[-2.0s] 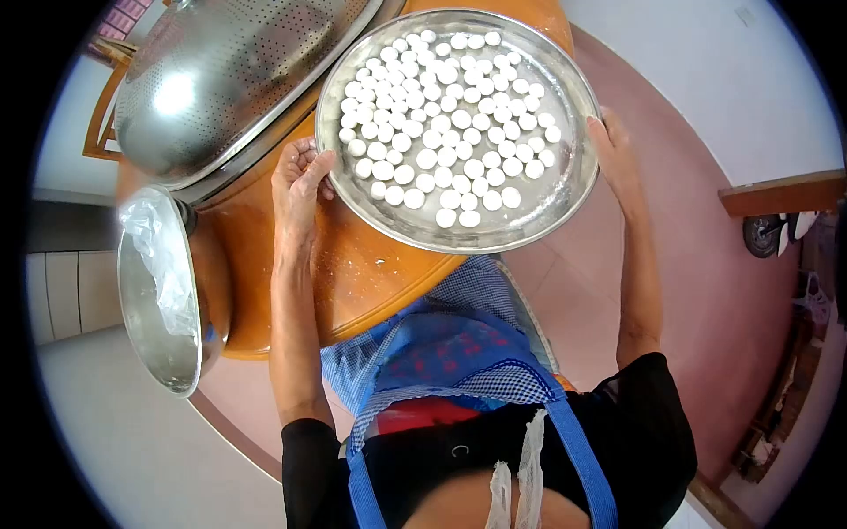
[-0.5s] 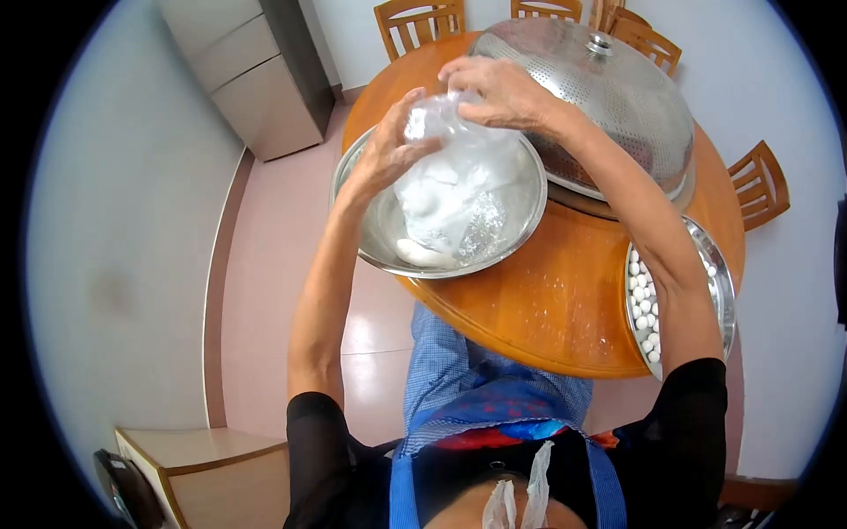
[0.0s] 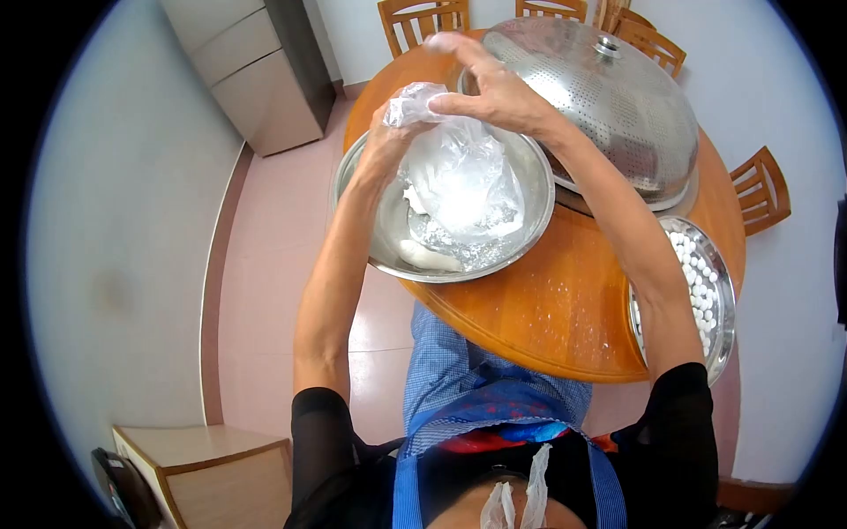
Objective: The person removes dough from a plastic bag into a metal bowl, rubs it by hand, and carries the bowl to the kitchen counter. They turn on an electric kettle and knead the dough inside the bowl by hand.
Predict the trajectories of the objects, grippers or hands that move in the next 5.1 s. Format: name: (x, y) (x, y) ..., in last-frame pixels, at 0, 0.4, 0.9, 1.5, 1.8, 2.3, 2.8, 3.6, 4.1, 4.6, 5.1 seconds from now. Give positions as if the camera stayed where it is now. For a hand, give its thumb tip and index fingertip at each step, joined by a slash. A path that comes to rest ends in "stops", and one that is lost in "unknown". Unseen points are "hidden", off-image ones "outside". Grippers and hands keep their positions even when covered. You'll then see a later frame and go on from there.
clear plastic bag: (457, 165) (429, 147) (408, 133) (392, 128) (426, 146) (466, 148) (450, 132) (447, 168) (446, 169) (481, 188) (565, 222)
left hand: (437, 117)/(433, 92) (397, 102)/(388, 87) (380, 84)/(372, 66) (353, 119)/(348, 97) (397, 153)/(382, 80) (421, 172)/(422, 179) (433, 190)/(427, 182) (441, 170)/(459, 151) (431, 167)/(440, 144) (481, 182)/(492, 171) (575, 238)/(573, 201)
right hand: (433, 110)/(436, 41) (498, 204)/(488, 162) (468, 227)/(468, 203) (433, 154)/(431, 161) (455, 162)/(469, 169) (510, 135)/(517, 146) (478, 99)/(475, 111) (463, 161)/(469, 145) (438, 203)/(441, 155) (492, 168)/(499, 158) (586, 228)/(581, 214)

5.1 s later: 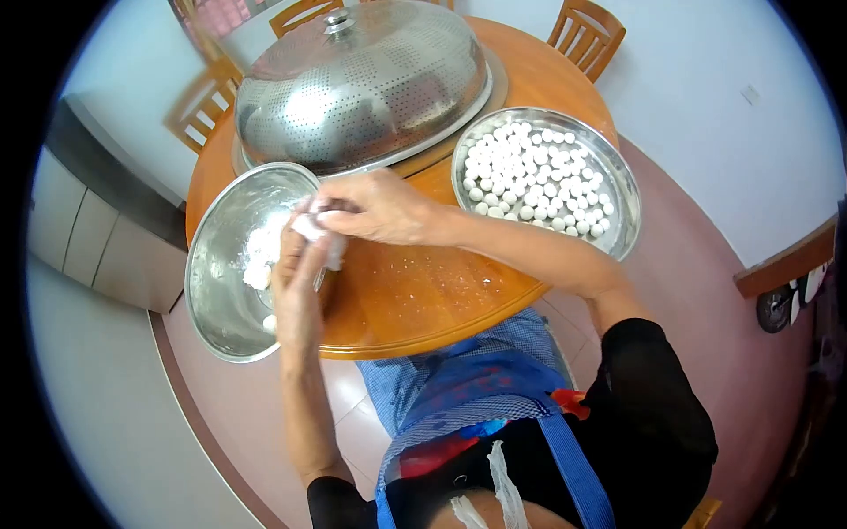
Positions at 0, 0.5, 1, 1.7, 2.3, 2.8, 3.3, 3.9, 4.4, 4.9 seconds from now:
round metal tray of dough balls: (545, 188) (545, 188) (545, 188) (544, 185) (537, 192) (519, 168) stops
large metal mixing bowl: (255, 262) (255, 262) (255, 262) (255, 262) (255, 262) (284, 271) (286, 267) (281, 269) (288, 281) (275, 278)
clear plastic bag: (318, 227) (414, 237) (422, 188) (451, 182) stops
larger piece of white dough: (270, 323) (270, 323) (270, 323) (270, 323) (270, 323) (270, 323) (257, 309) (244, 287) (263, 254) (269, 257)
left hand: (322, 239)/(311, 204) (422, 243)/(409, 229) (425, 197)/(418, 178) (445, 190)/(444, 170) (337, 318)/(330, 296) (183, 257)/(181, 253) (190, 263)/(185, 244) (188, 254)/(184, 238) (192, 256)/(190, 236) (200, 270)/(201, 255)
right hand: (327, 222)/(323, 211) (423, 224)/(424, 220) (466, 229)/(480, 211) (489, 232)/(491, 220) (430, 214)/(436, 197) (259, 249)/(260, 245) (260, 321)/(257, 303) (249, 290)/(243, 273) (264, 266)/(266, 242) (270, 268)/(268, 241)

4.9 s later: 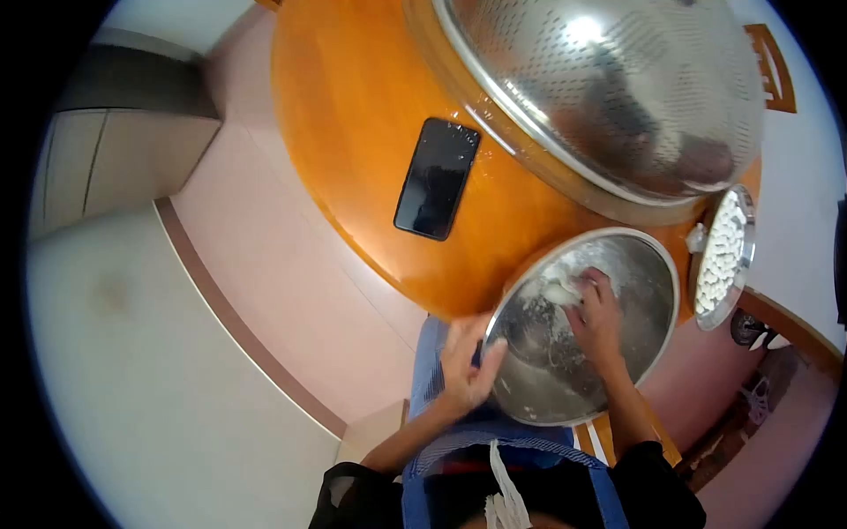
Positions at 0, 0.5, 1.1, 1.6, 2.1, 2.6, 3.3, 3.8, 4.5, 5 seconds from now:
large metal mixing bowl: (582, 327) (583, 322) (570, 308) (568, 296) (559, 290) (561, 280) (560, 279) (560, 275) (557, 272) (556, 270)
larger piece of white dough: (562, 290) (567, 282) (572, 272) (538, 240) (577, 288) (562, 260) (541, 281) (551, 226) (560, 265) (538, 296)
left hand: (501, 342)/(494, 316) (497, 365)/(504, 346) (490, 326)/(492, 300) (493, 313)/(503, 281) (486, 304)/(494, 272) (484, 304)/(492, 270) (509, 244)/(529, 208) (501, 234)/(527, 199) (495, 232)/(522, 198) (497, 240)/(523, 202)
right hand: (570, 309)/(578, 282) (572, 305)/(578, 281) (577, 283)/(581, 262) (555, 251)/(551, 234) (572, 296)/(589, 287) (555, 266)/(568, 252) (537, 299)/(544, 283) (561, 245)/(565, 223) (565, 275)/(576, 243) (535, 280)/(539, 261)

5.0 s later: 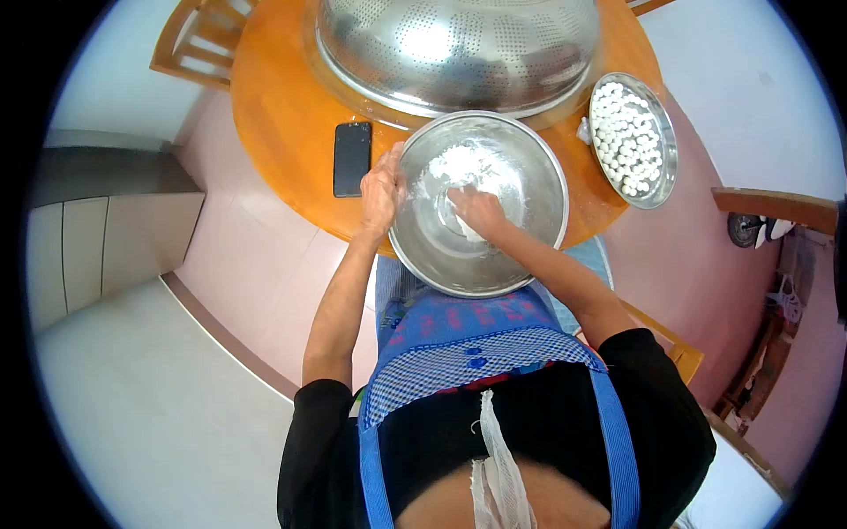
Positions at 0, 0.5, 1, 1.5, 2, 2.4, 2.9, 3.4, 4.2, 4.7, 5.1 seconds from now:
large metal mixing bowl: (478, 204) (469, 200) (468, 200) (469, 200) (467, 199) (470, 197) (487, 200) (606, 338) (671, 444) (657, 441) (645, 434)
larger piece of white dough: (467, 225) (453, 217) (451, 180) (441, 184) (456, 181) (444, 153) (460, 173) (578, 303) (669, 416) (652, 415) (654, 426)
left hand: (397, 176)/(401, 146) (390, 169)/(394, 141) (390, 171)/(395, 144) (390, 167)/(392, 142) (389, 172)/(392, 144) (393, 172)/(395, 143) (432, 251)/(435, 242) (553, 336)/(558, 323) (658, 433)/(657, 426) (639, 434)/(650, 413) (621, 435)/(622, 430)
right hand: (457, 212)/(454, 196) (461, 227)/(440, 197) (454, 198)/(443, 175) (447, 196)/(433, 165) (454, 194)/(453, 167) (439, 172)/(439, 157) (449, 188)/(451, 165) (566, 316)/(578, 297) (664, 413)/(676, 412) (644, 418)/(655, 412) (646, 425)/(657, 423)

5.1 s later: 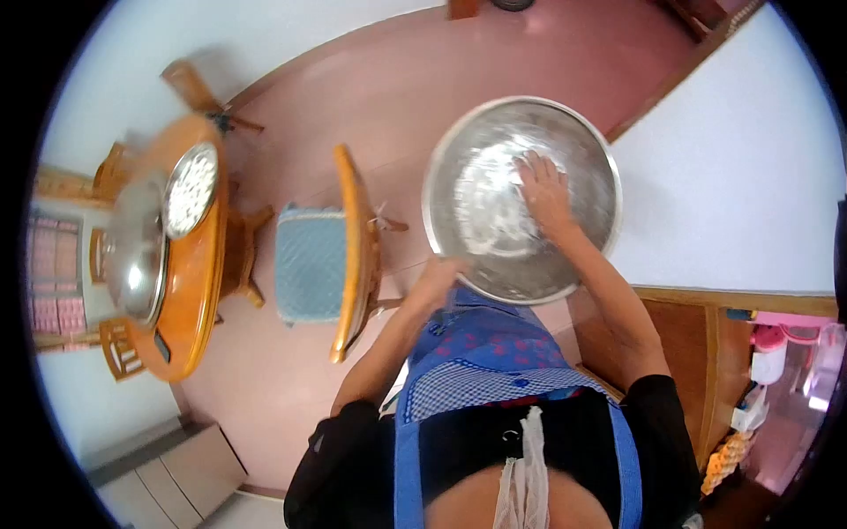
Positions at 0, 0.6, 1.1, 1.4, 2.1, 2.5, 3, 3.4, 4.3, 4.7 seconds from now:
large metal mixing bowl: (521, 200) (476, 56) (442, 18) (436, 44) (426, 12) (463, 16) (548, 9) (525, 39) (567, 44) (582, 76)
larger piece of white dough: (532, 172) (459, 92) (441, 54) (423, 69) (420, 16) (434, 58) (564, 51) (498, 86) (547, 71) (554, 88)
left hand: (469, 263)/(475, 256) (432, 86)/(440, 94) (421, 45)/(416, 45) (418, 77)/(403, 71) (407, 39)/(389, 35) (434, 39)/(436, 46) (505, 4)/(506, 12) (471, 32)/(478, 43) (502, 37)/(512, 44) (527, 72)/(528, 73)
right hand: (525, 192)/(518, 165) (453, 73)/(450, 67) (432, 43)/(425, 37) (419, 66)/(409, 61) (414, 14)/(413, 7) (447, 36)/(434, 32) (564, 29)/(565, 21) (498, 60)/(510, 56) (541, 44)/(562, 31) (573, 27)/(591, 30)

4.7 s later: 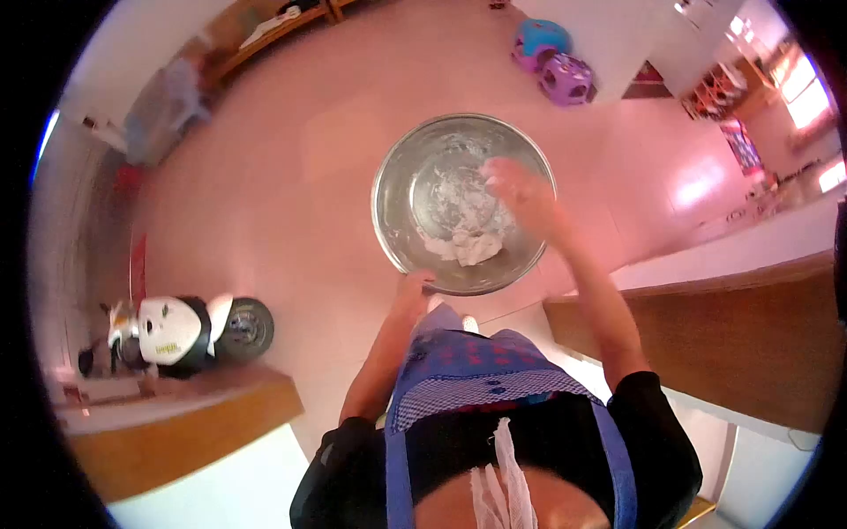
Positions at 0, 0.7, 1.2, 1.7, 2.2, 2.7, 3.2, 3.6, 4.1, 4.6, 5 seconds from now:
large metal mixing bowl: (464, 204) (513, 259) (508, 298) (551, 288) (622, 237) (651, 132) (608, 65) (580, 37) (550, 11) (562, 0) outside
larger piece of white dough: (475, 247) (475, 247) (475, 247) (519, 262) (541, 61) stops
left hand: (430, 273)/(430, 271) (442, 270)/(444, 266) (446, 260)/(446, 258) (531, 223)/(528, 222) (615, 186)/(615, 186) (621, 134)/(615, 138) (593, 71)/(591, 74) (570, 42)/(569, 44) (539, 14)/(538, 15) (550, 0)/(551, 2) outside
right hand: (492, 188)/(491, 164) (630, 227)/(626, 241) (521, 279)/(531, 265) (529, 264)/(538, 245) (655, 204)/(665, 209) (668, 119)/(677, 126) (630, 62)/(637, 72) (594, 34)/(599, 41) (564, 8)/(569, 15) outside outside

